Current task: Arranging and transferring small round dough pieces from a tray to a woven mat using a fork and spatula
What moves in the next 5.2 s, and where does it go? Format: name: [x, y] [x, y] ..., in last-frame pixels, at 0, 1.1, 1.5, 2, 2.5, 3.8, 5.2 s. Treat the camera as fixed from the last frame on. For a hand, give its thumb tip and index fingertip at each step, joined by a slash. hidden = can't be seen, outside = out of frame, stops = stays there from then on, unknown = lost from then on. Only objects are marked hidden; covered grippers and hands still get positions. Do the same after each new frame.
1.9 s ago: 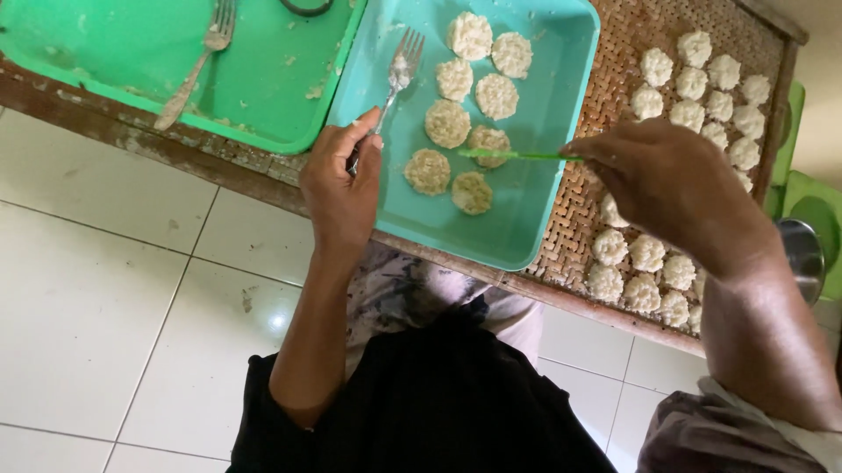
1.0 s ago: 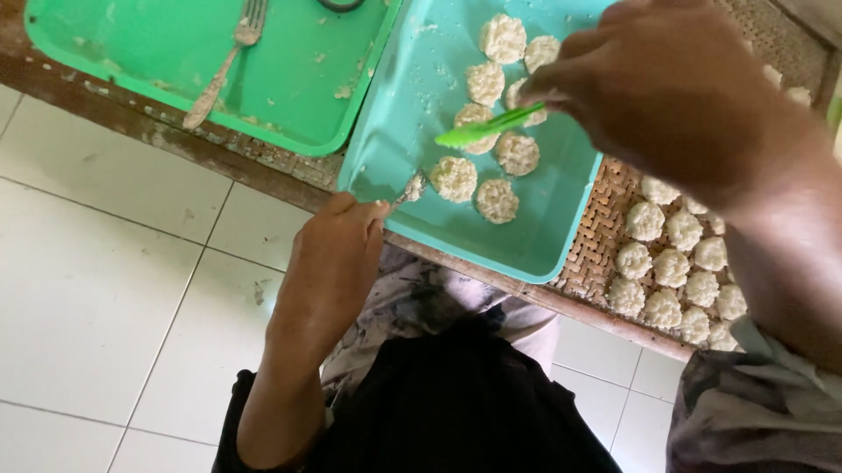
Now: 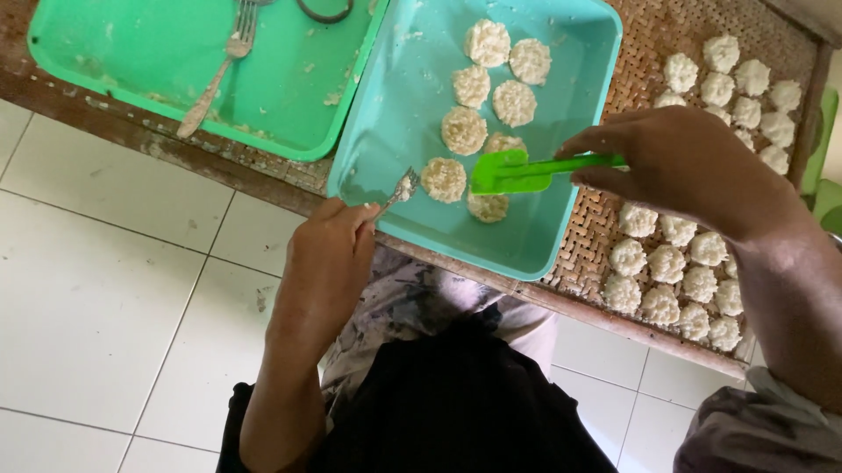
shiny metal fork: [387, 205] [395, 186] [379, 185] [365, 188] [371, 192] [369, 194] [341, 161]
green plastic spatula: [546, 168] [513, 168] [509, 145] [449, 155] [496, 125] [479, 196] [479, 191]
round white dough piece: [443, 180] [443, 180] [443, 180] [436, 180] [427, 183] [427, 183] [411, 184]
left hand: [367, 231]/[375, 215] [378, 201]/[390, 189] [358, 199]/[372, 189] [341, 212]/[352, 195] [349, 212]/[362, 199] [349, 216]/[360, 201] [318, 204]/[323, 175]
right hand: [583, 174]/[567, 154] [542, 158]/[538, 150] [538, 128]/[527, 120] [521, 143]/[504, 143] [551, 95]/[523, 87] [508, 195]/[518, 190] [508, 191]/[490, 171]

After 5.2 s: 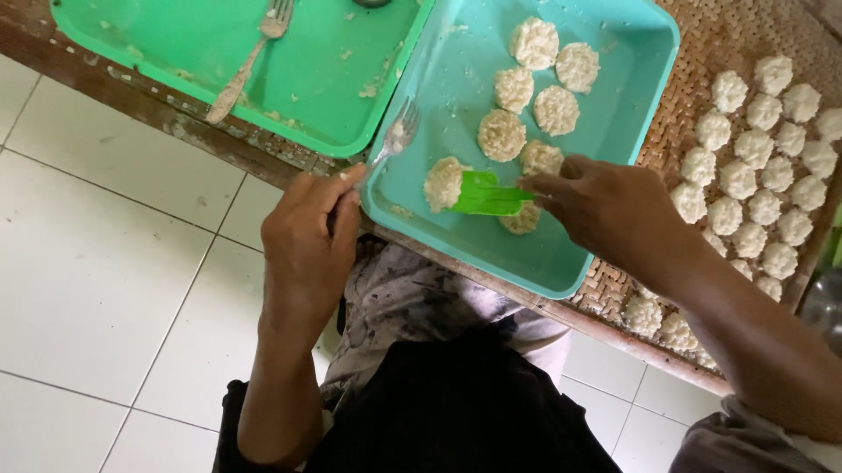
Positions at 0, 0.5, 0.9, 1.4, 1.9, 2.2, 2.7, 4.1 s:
shiny metal fork: [379, 158] [427, 222] [420, 216] [382, 198] [354, 200] [360, 204] [384, 218] [377, 158]
green plastic spatula: [512, 196] [520, 199] [539, 161] [475, 151] [479, 163] [488, 163] [491, 100] [461, 183]
round white dough piece: [445, 184] [449, 182] [449, 180] [453, 186] [453, 186] [453, 186] [453, 186] [400, 181]
left hand: [352, 199]/[359, 170] [400, 255]/[413, 227] [392, 242]/[407, 225] [355, 228]/[367, 202] [326, 234]/[335, 208] [332, 237]/[343, 211] [353, 247]/[365, 224] [356, 199]/[362, 174]
right hand: [542, 198]/[524, 176] [541, 203]/[539, 184] [574, 167]/[561, 156] [535, 141]/[507, 136] [543, 171]/[506, 168] [543, 152]/[511, 153] [520, 57]/[491, 57] [492, 175]/[479, 175]

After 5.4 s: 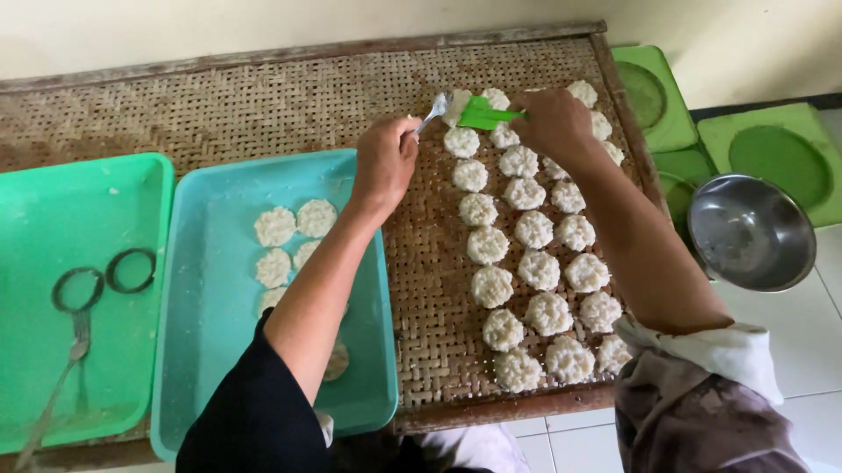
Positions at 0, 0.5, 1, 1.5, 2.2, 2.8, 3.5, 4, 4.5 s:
shiny metal fork: [424, 124] [434, 124] [441, 130] [433, 132] [419, 149] [383, 158] [431, 354] [397, 359] [401, 361]
green plastic spatula: [504, 117] [488, 115] [483, 127] [491, 130] [490, 128] [487, 143] [489, 150] [481, 143] [499, 138]
round white dough piece: [457, 108] [452, 101] [449, 115] [443, 116] [449, 126] [451, 145] stops
left hand: [411, 141]/[418, 125] [409, 146]/[430, 127] [436, 143]/[440, 136] [413, 147]/[428, 155] [410, 164]/[415, 152] [370, 176]/[375, 161] [416, 399]/[415, 370] [386, 401]/[383, 374] [389, 401]/[386, 374]
right hand: [516, 118]/[517, 116] [499, 118]/[499, 128] [499, 131]/[504, 147] [516, 135]/[509, 133] [518, 120]/[505, 123] [517, 134]/[501, 136] [523, 145]/[506, 142] [518, 142]/[496, 140] [531, 141]/[515, 131]

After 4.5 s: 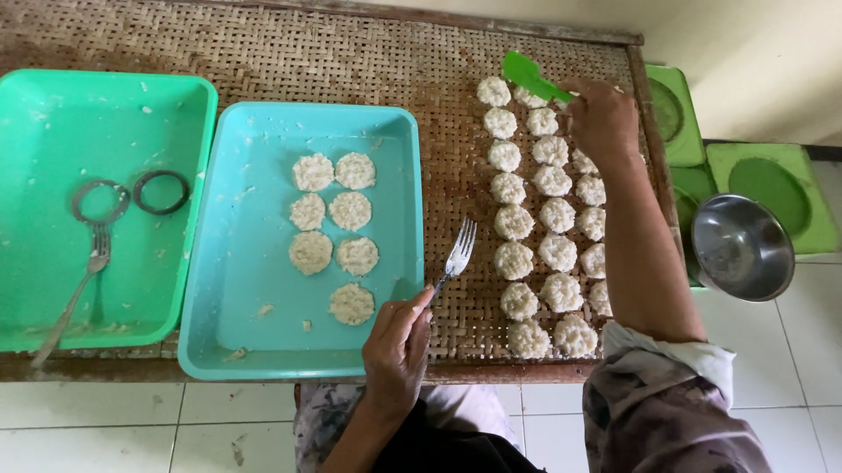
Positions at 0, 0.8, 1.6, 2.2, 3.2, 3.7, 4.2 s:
green plastic spatula: [547, 88] [530, 67] [525, 73] [546, 96] [540, 94] [551, 89] [543, 91]
right hand: [580, 94]/[564, 83] [563, 60]/[548, 59] [563, 65]/[543, 66] [576, 90]/[562, 91] [579, 93]/[558, 87] [585, 87]/[567, 83] [576, 92]/[558, 87]

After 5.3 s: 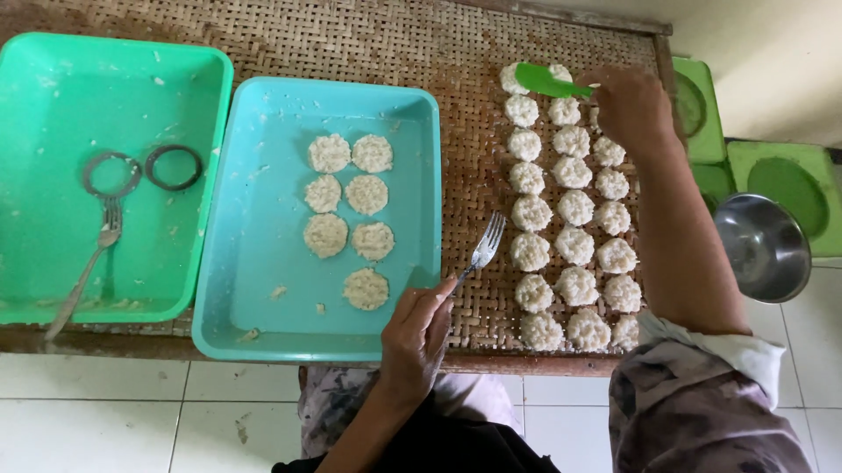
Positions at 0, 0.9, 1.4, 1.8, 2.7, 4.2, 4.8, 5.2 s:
green plastic spatula: [563, 87] [602, 81] [592, 82] [591, 91] [606, 86] [600, 78] [592, 79] [568, 77]
right hand: [602, 88]/[583, 78] [642, 85]/[626, 80] [628, 75]/[616, 80] [632, 76]/[621, 85] [658, 73]/[639, 68] [639, 88]/[623, 74] [635, 77]/[618, 77] [614, 77]/[592, 74]

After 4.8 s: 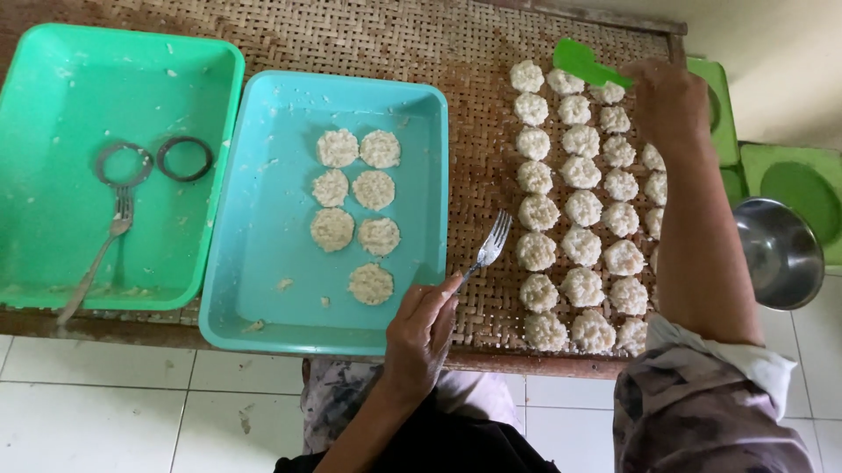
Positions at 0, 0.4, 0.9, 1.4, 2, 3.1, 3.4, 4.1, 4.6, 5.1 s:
shiny metal fork: [472, 269] [475, 271] [462, 271] [168, 288] [92, 291] [167, 334] [155, 343] [166, 343] [183, 335] [171, 340]
green plastic spatula: [599, 72] [574, 69] [540, 69] [423, 204] [399, 195] [365, 286] [345, 273] [247, 274] [216, 285] [377, 213]
small dough scrap: [284, 284] [284, 284] [284, 284] [284, 284] [284, 284] [284, 284] [284, 284] [275, 326] [264, 335] [359, 225]
left hand: [453, 304]/[457, 276] [456, 305]/[457, 276] [447, 304]/[449, 277] [183, 329]/[171, 308] [123, 327]/[100, 307] [176, 373]/[159, 357] [167, 382]/[150, 364] [183, 380]/[164, 363] [199, 372]/[185, 354] [187, 379]/[176, 359]
right hand: [642, 71]/[625, 70] [620, 70]/[598, 67] [596, 78]/[570, 69] [457, 234]/[455, 229] [429, 244]/[428, 238] [405, 278]/[387, 274] [371, 264]/[363, 256] [230, 246]/[236, 235] [195, 256]/[200, 246] [425, 194]/[413, 194]

